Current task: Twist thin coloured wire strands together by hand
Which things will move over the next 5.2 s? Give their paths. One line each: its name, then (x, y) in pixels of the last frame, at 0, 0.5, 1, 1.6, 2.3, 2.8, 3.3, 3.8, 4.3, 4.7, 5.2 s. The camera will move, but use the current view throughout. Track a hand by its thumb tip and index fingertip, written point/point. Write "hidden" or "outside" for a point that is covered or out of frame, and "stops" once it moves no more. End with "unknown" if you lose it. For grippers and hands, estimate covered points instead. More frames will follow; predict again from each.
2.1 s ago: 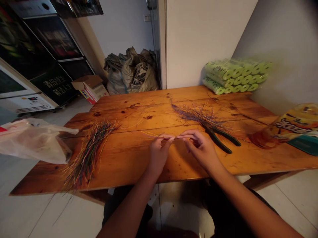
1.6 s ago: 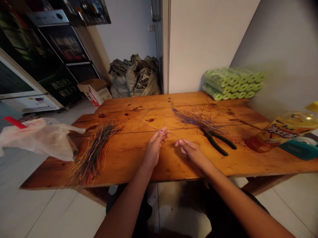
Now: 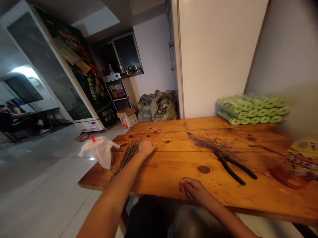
thin yellow wire strands: (151, 143) (162, 140) (172, 140) (191, 152) (191, 153) (186, 153) (188, 156) (191, 152) stops
left hand: (157, 144)/(153, 142) (165, 142)/(163, 140) (172, 138)/(172, 141) (195, 154)/(193, 155) (192, 158)/(192, 161) (186, 155)/(188, 159) (188, 157)/(189, 158) (183, 154)/(184, 156) (183, 153)/(183, 155) (187, 156)/(187, 157) (185, 153)/(188, 153)
right hand: (181, 180)/(184, 191) (180, 172)/(183, 182) (189, 156)/(188, 163) (203, 143)/(204, 139) (190, 147)/(187, 150) (186, 152)/(184, 154) (186, 153)/(184, 156) (191, 150)/(190, 152) (189, 151)/(187, 154) (189, 152)/(186, 153) (190, 152)/(188, 157)

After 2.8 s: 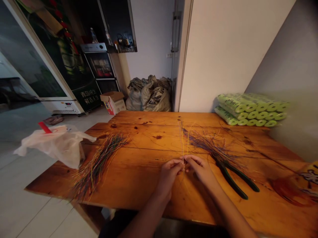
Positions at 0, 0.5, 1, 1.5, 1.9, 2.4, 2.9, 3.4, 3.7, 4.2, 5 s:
thin yellow wire strands: (184, 159) (185, 162) (190, 158) (189, 158) (188, 158) (190, 158) (181, 164) (178, 161) (179, 159) (168, 153) (177, 162)
left hand: (184, 163)/(186, 166) (185, 164)/(186, 165) (179, 160)/(180, 161) (179, 159)/(179, 161) (185, 164)/(185, 165) (183, 159)/(186, 158) (183, 162)/(182, 162) (179, 158)/(178, 159) (181, 160)/(181, 158) (168, 151)/(169, 150) (179, 159)/(179, 159)
right hand: (184, 158)/(181, 159) (184, 160)/(180, 162) (191, 155)/(187, 157) (188, 157)/(184, 159) (187, 158)/(182, 158) (189, 159)/(186, 164) (184, 169)/(182, 177) (185, 176)/(186, 188) (187, 176)/(187, 188) (194, 160)/(191, 161) (184, 174)/(177, 164)

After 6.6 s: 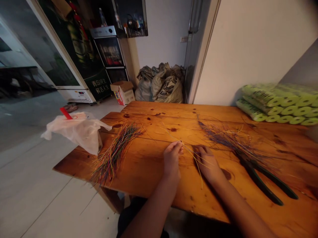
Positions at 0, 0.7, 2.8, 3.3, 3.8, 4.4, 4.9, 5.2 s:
thin yellow wire strands: (182, 143) (177, 144) hidden (198, 147) (182, 140) (185, 144) (185, 144) (183, 142)
left hand: (182, 142)/(182, 143) (174, 144)/(174, 143) unknown
right hand: (196, 151)/(191, 146) (200, 150)/(199, 142) unknown

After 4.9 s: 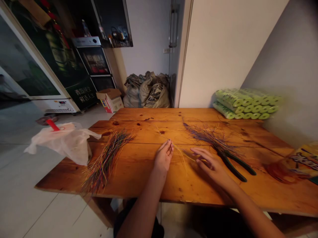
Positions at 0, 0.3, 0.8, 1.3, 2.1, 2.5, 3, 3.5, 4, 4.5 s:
thin yellow wire strands: (172, 143) (170, 142) (171, 141) (191, 156) (179, 147) (168, 143) (159, 147) (160, 150) (157, 152) (166, 156)
left hand: (170, 142)/(170, 140) (167, 141)/(168, 139) (170, 141)/(170, 139) (193, 153)/(191, 157) (180, 146)/(180, 148) (169, 145)/(172, 144) (161, 147)/(161, 148) (159, 150)/(161, 151) (157, 152)/(158, 152) (189, 162)/(189, 158)
right hand: (197, 160)/(191, 151) (198, 163)/(190, 156) (209, 154)/(202, 154) (191, 158)/(190, 166) (184, 153)/(180, 155) (190, 147)/(186, 145) (196, 152)/(190, 152) (228, 148)/(226, 144) (228, 148)/(226, 144) (205, 153)/(204, 148)

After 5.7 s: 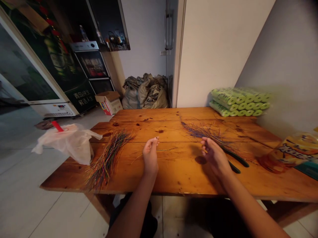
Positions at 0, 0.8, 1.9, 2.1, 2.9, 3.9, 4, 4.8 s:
thin yellow wire strands: (155, 151) (158, 149) (153, 150) (164, 152) (160, 151) (159, 151) stops
dark-handled cutting pliers: (231, 155) (231, 155) (231, 155) (231, 155) (231, 155) (234, 147) (229, 149) (185, 164)
left hand: (156, 139)/(157, 138) (167, 144)/(170, 145) (150, 140)/(151, 139) (179, 149)/(184, 153) (165, 144)/(170, 143) (170, 143)/(170, 142) stops
right hand: (206, 140)/(202, 139) (195, 138)/(187, 136) (208, 136)/(203, 137) (202, 138)/(197, 140) (203, 137)/(195, 138) (237, 145)/(230, 144) (233, 146)/(223, 145) (180, 160)/(179, 164)

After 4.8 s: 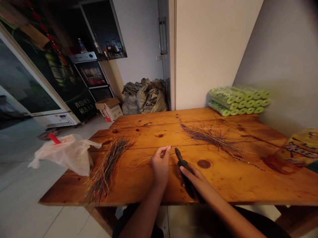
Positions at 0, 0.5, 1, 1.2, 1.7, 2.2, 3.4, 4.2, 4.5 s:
dark-handled cutting pliers: (186, 171) (187, 171) (187, 172) (188, 173) (186, 174) (185, 174) (185, 178) stops
left hand: (169, 147)/(170, 147) (174, 149)/(175, 150) (174, 150)/(175, 152) (174, 150)/(175, 152) (173, 150)/(175, 151) (173, 150)/(175, 151) (170, 154)/(171, 156) stops
right hand: (180, 166)/(180, 170) (180, 162)/(181, 169) (180, 162)/(180, 170) (181, 161)/(180, 170) (182, 159)/(179, 171) (183, 160)/(177, 171) (179, 163)/(174, 175) stops

